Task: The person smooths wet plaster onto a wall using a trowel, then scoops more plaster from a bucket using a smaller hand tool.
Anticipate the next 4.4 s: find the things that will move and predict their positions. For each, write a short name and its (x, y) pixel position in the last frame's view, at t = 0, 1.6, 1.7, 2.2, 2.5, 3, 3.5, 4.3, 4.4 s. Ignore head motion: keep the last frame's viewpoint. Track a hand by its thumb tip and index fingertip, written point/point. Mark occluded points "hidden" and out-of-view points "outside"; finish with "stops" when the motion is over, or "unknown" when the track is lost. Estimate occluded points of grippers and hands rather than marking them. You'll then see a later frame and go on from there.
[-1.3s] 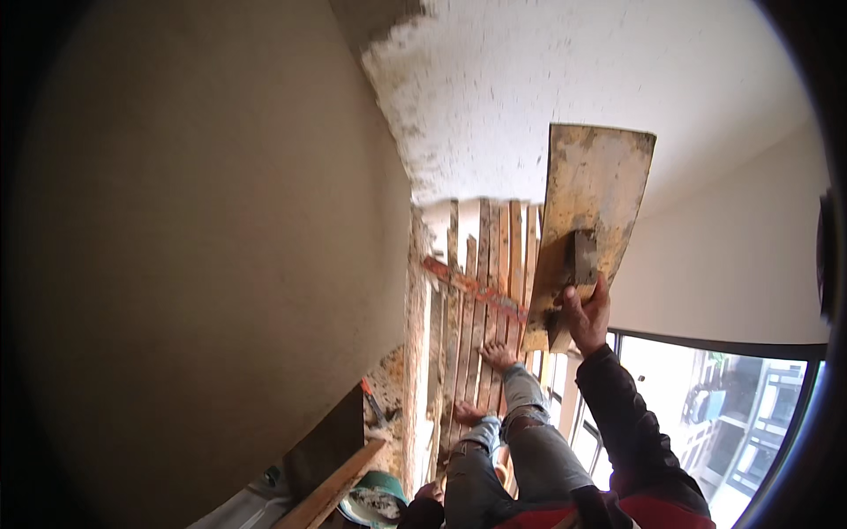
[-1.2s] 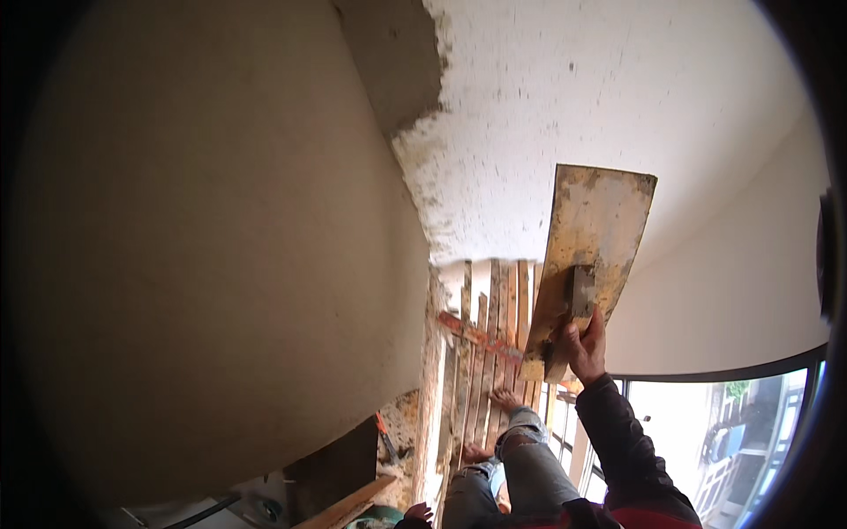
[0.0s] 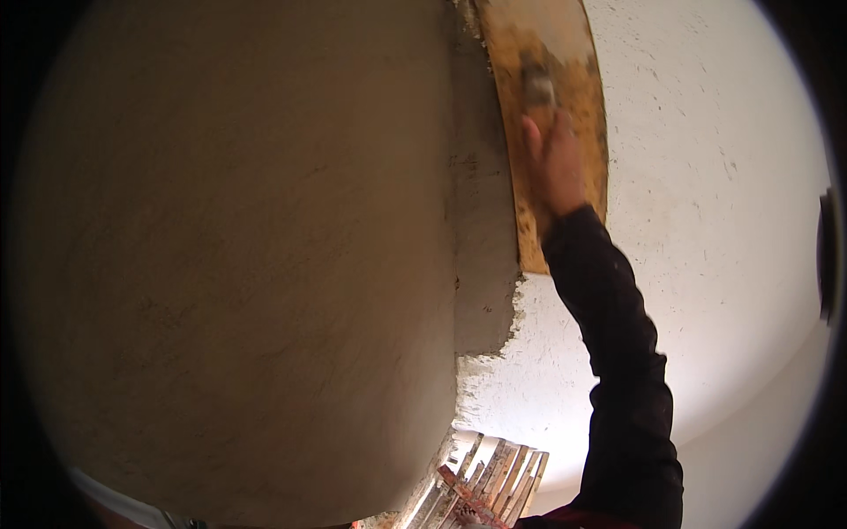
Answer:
large wooden plastering trowel: (545, 112) (508, 128) (500, 69) (490, 73) (499, 210) (499, 153) (565, 124) (510, 220) (521, 278)
left hand: (271, 520)/(270, 516) (181, 528)/(177, 512) (178, 523)/(182, 512) outside/(185, 516) outside/(186, 508) (210, 515)/(193, 497) (190, 526)/(186, 506) outside/(194, 513) (194, 525)/(195, 507)
right hand: (526, 125)/(551, 120) (490, 139)/(517, 133) (475, 84)/(506, 81) (461, 86)/(495, 85) (477, 235)/(503, 225) (472, 176)/(502, 165) (533, 142)/(561, 139) (493, 260)/(518, 244) (506, 302)/(527, 286)

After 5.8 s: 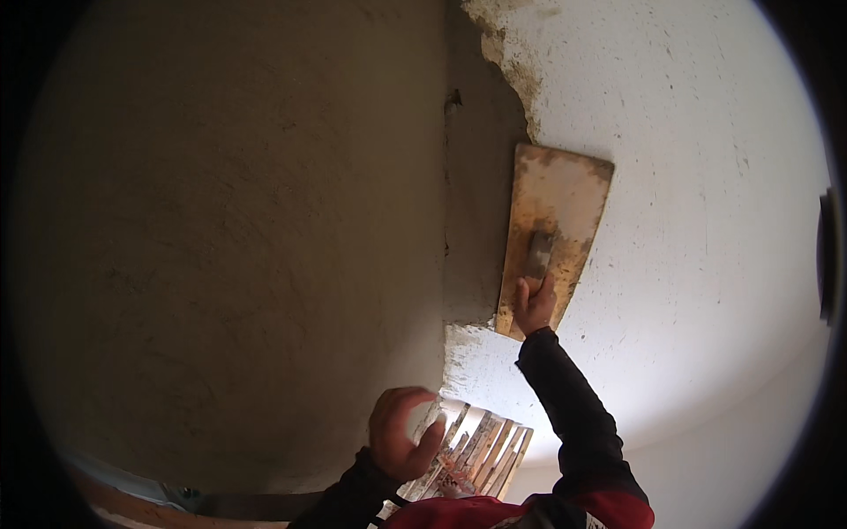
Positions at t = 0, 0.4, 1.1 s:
large wooden plastering trowel: (548, 241) (546, 186) (535, 196)
left hand: (443, 424)/(432, 394) (538, 235)/(530, 217) (540, 236)/(543, 235)
right hand: (518, 275)/(538, 263) (538, 228)/(558, 219) (531, 241)/(548, 225)

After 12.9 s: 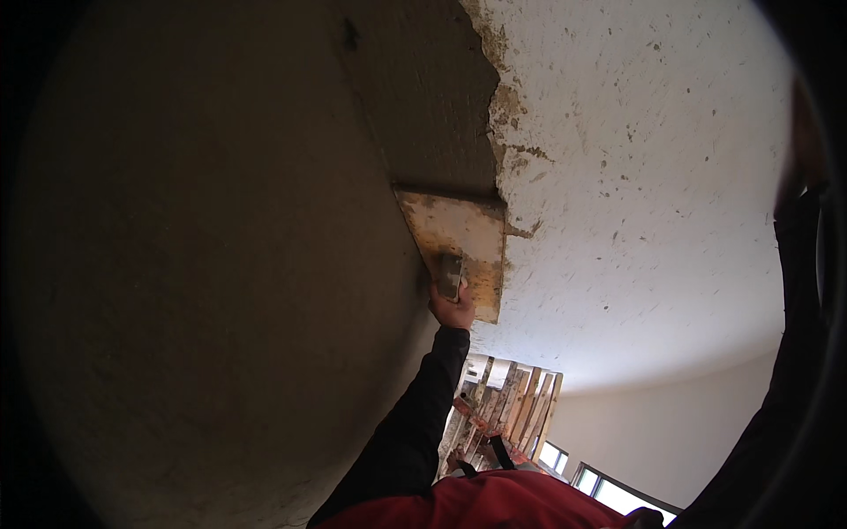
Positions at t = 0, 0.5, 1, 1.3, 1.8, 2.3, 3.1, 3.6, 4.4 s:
large wooden plastering trowel: (457, 258) (422, 44) (458, 230) (489, 209) outside (475, 275) (465, 416) (353, 403) (405, 269)
left hand: (467, 277)/(448, 269) (417, 40)/(382, 61) (462, 267)/(443, 262) (485, 263)/(450, 250) outside/(349, 30) (465, 304)/(444, 294) (486, 460)/(491, 440) unknown

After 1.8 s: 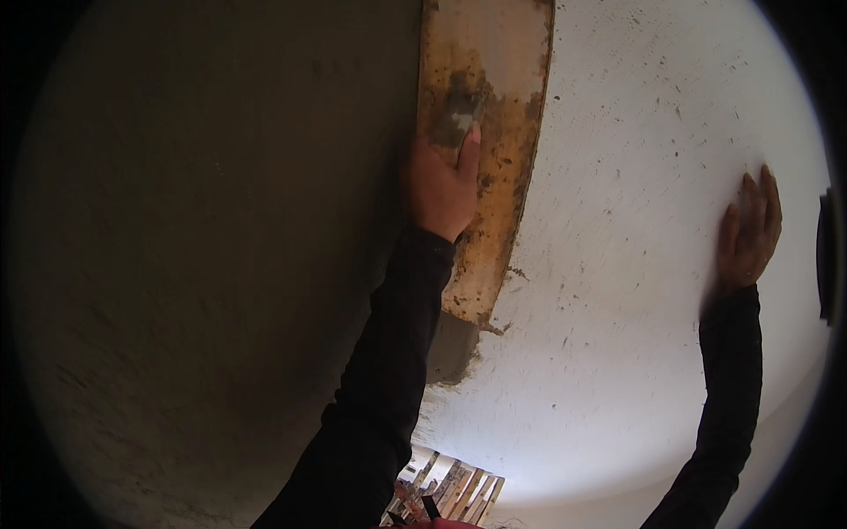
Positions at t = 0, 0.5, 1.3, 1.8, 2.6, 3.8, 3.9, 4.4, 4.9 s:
large wooden plastering trowel: (479, 132) (446, 338) (427, 436) (371, 377) (414, 305) (443, 415) (474, 405) (503, 290) (423, 305)
left hand: (474, 139)/(446, 147) (433, 360)/(416, 349) (441, 475)/(444, 463) unknown
right hand: (746, 203)/(754, 173) (728, 203)/(736, 176) (449, 476)/(459, 456) (402, 425)/(408, 394) (432, 339)/(436, 326) (435, 449)/(452, 438) (466, 450)/(474, 432) (481, 317)/(515, 307) (397, 320)/(425, 305)

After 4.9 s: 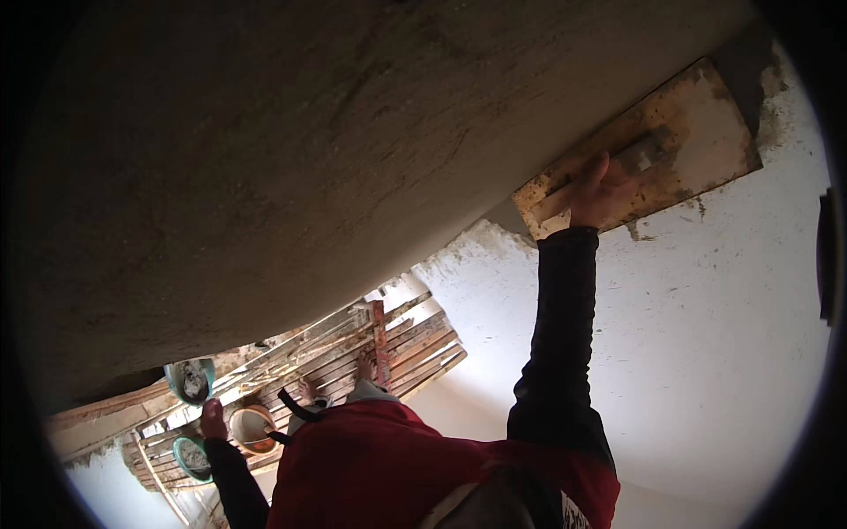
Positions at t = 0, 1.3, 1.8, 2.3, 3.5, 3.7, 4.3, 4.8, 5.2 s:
large wooden plastering trowel: (638, 156) (456, 414) (422, 405) (385, 405) outside outside outside (382, 512) (370, 514)
small wooden-handled brush: (259, 436) (259, 436) (259, 436) (259, 436) (259, 436) (259, 436) (259, 436) (277, 451) (267, 454)
left hand: (218, 403)/(216, 400) (224, 369)/(228, 362) (227, 384)/(228, 377) (310, 488)/(309, 484) outside outside outside (386, 511)/(388, 513) (372, 512)/(375, 514)
right hand: (608, 152)/(629, 158) (441, 444)/(458, 431) (378, 396)/(394, 378) (399, 421)/(403, 398) outside outside (246, 486)/(251, 481) (255, 464)/(257, 454) (252, 470)/(258, 468)

